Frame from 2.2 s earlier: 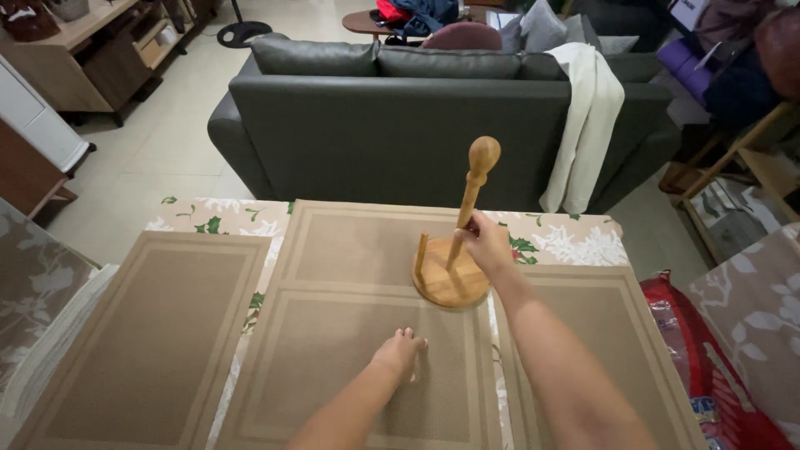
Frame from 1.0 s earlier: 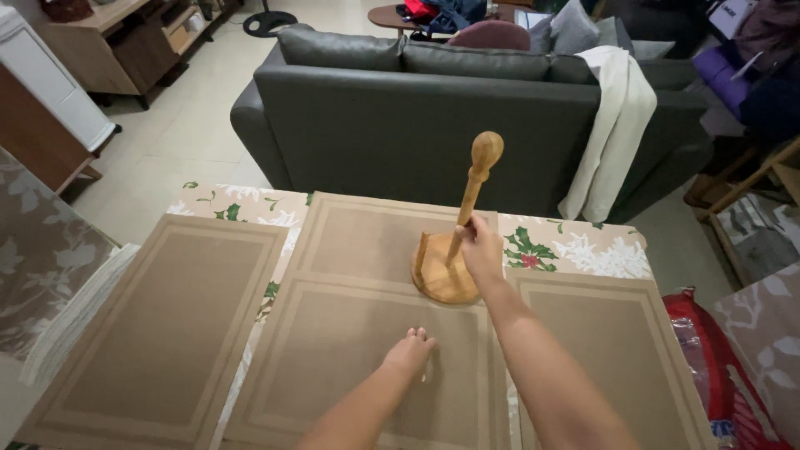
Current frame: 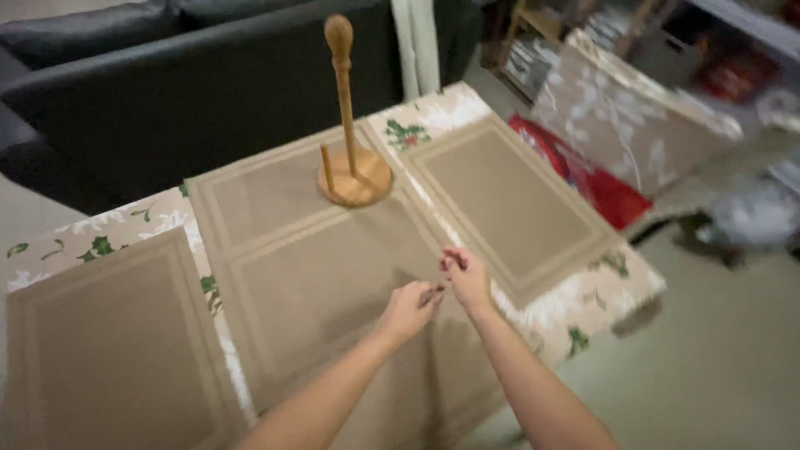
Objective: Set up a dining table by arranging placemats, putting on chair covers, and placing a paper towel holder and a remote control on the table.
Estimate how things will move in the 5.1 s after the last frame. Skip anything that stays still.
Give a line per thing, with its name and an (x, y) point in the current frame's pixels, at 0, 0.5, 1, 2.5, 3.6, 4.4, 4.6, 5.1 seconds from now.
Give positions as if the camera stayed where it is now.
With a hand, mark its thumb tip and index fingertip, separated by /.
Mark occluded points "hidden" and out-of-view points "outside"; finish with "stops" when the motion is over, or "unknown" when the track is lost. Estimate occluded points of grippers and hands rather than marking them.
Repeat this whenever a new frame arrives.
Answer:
black remote control: hidden outside outside (509, 354) (125, 378) (111, 388) (112, 424) (112, 424)
left hand: (439, 298)/(440, 284) (536, 425)/(545, 425) outside (500, 392)/(497, 362) (113, 404)/(107, 384) (93, 402)/(73, 379) (190, 350)/(196, 333) (433, 283)/(439, 274)
right hand: (449, 257)/(445, 250) (593, 423)/(591, 410) outside (493, 408)/(519, 387) outside/(113, 407) (144, 410)/(144, 374) (214, 361)/(213, 344) (445, 274)/(441, 261)

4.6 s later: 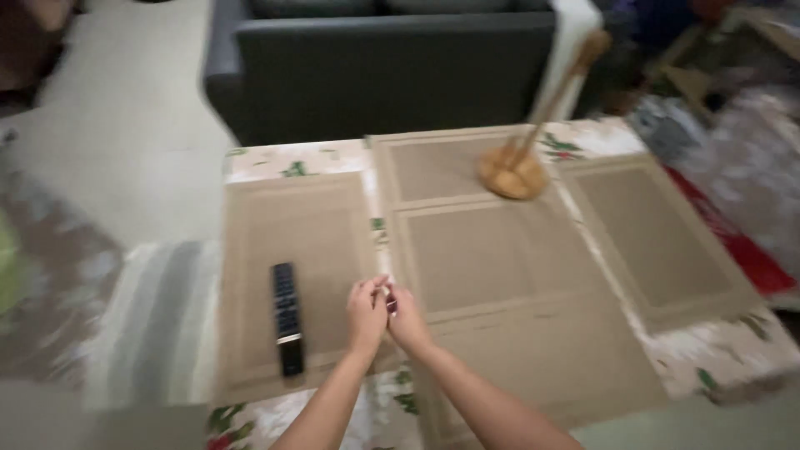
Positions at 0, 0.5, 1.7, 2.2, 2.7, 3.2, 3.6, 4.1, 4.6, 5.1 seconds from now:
left hand: (378, 290)/(384, 277) (595, 301)/(599, 294) (690, 290)/(696, 276) (736, 289)/(741, 276) (768, 303)/(753, 270) (774, 302)/(755, 269) (776, 300)/(759, 269) (778, 274)/(770, 248) (754, 265)/(736, 243) (759, 262)/(744, 241)
right hand: (382, 305)/(382, 290) (596, 296)/(591, 283) (696, 290)/(696, 280) (757, 288)/(760, 276) (775, 286)/(781, 264) (769, 289)/(764, 266) (779, 290)/(772, 268) (774, 275)/(769, 247) (750, 261)/(738, 238) (751, 261)/(738, 235)

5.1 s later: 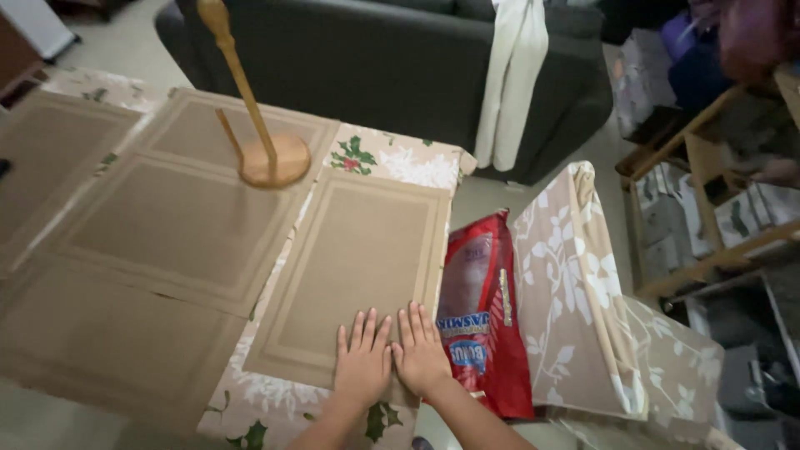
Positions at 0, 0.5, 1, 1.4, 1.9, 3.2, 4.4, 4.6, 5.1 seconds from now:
chair with beige floral cover: (572, 300) (572, 300) (572, 300) (572, 300) (577, 291) (536, 262) (531, 249) (519, 248) (489, 435)
left hand: (388, 349)/(385, 319) (391, 347)/(387, 316) (409, 344)/(407, 313) (432, 335)/(425, 312) (555, 288)/(546, 278) (559, 322)/(540, 268) (523, 295)/(502, 261) (533, 293)/(533, 265) (689, 413)/(694, 368)
right hand: (395, 347)/(405, 313) (397, 341)/(404, 307) (416, 347)/(423, 308) (435, 331)/(431, 296) (559, 256)/(558, 232) (512, 263)/(507, 255) (489, 253)/(484, 256) (502, 259)/(487, 259) (663, 347)/(651, 340)

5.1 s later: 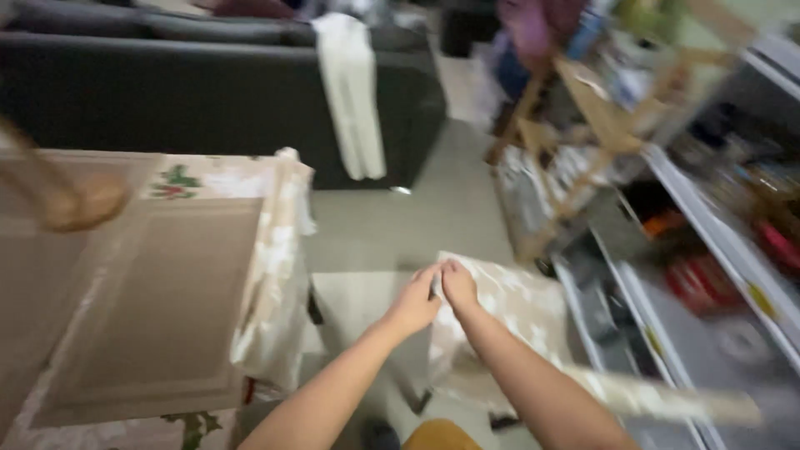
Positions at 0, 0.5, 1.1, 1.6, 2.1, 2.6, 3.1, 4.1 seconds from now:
chair with beige floral cover: (562, 375) (562, 375) outside outside outside (505, 341) (445, 186) (405, 84)
left hand: (435, 295)/(438, 262) (500, 371)/(493, 353) (441, 410)/(442, 393) (437, 420)/(441, 429) (418, 390)/(425, 396) (401, 277)/(411, 282) (338, 155)/(352, 159) (345, 78)/(339, 83)
right hand: (445, 260)/(445, 258) (559, 366)/(568, 360) outside outside outside (627, 334)/(599, 337) (549, 147)/(517, 155) (446, 39)/(435, 55)

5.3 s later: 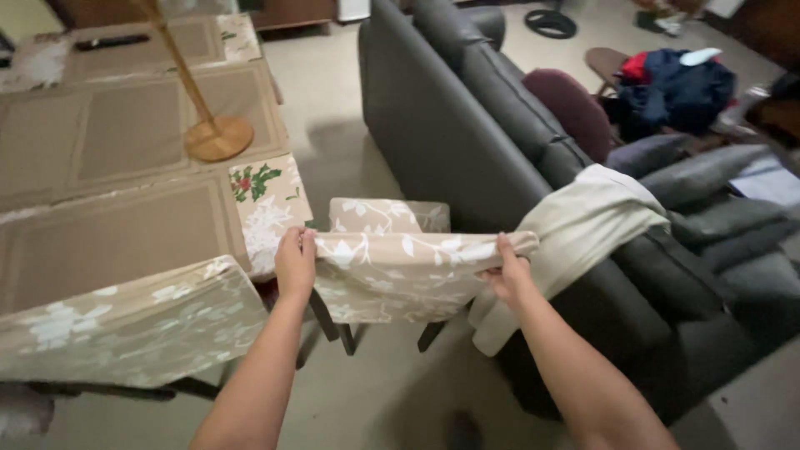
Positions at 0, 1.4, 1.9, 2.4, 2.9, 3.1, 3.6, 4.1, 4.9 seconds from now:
chair with beige floral cover: (406, 269) (394, 122) (371, 75) (345, 60) (325, 42) (319, 33) (316, 29) (310, 29) (300, 38)
left hand: (308, 231)/(307, 232) (355, 128)/(351, 131) (346, 82)/(343, 89) (330, 62)/(328, 69) (314, 52)/(315, 54) (310, 49)/(312, 52) (301, 53)/(302, 58) (288, 65)/(293, 69) (285, 64)/(287, 71)
right hand: (504, 236)/(498, 242) (425, 63)/(426, 62) (380, 20)/(378, 23) (343, 11)/(342, 13) outside/(325, 10) outside/(313, 6) outside outside outside/(287, 9)

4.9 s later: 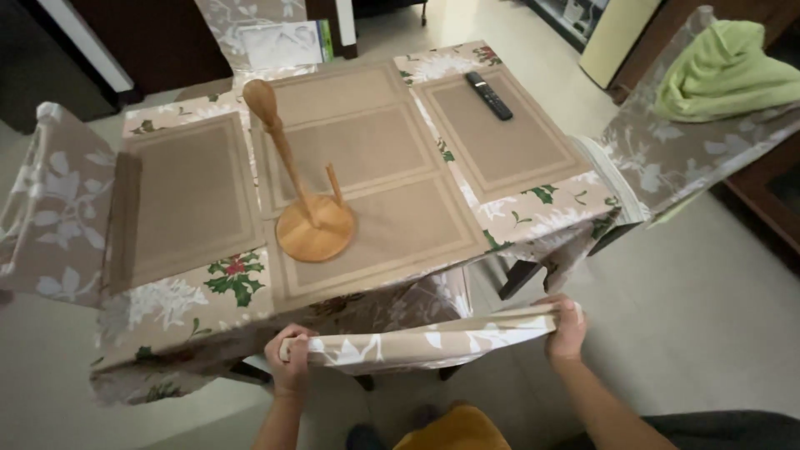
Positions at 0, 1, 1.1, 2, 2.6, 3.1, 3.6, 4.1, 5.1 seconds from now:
chair with beige floral cover: (425, 345) (445, 325) (444, 326) (431, 318) (431, 314) (436, 303) (422, 305) (426, 308) hidden
left hand: (302, 337)/(306, 342) (323, 333)/(331, 339) (323, 332)/(328, 337) (318, 323)/(316, 322) (312, 316)/(310, 318) (328, 297)/(330, 297) (443, 280)/(442, 277) (447, 281)/(450, 279) outside
right hand: (568, 303)/(543, 304) (553, 255)/(542, 264) (554, 256)/(543, 259) (545, 241)/(540, 241) (538, 242)/(523, 250) (529, 244)/(515, 245) (532, 243)/(518, 243) (538, 244)/(521, 245) outside

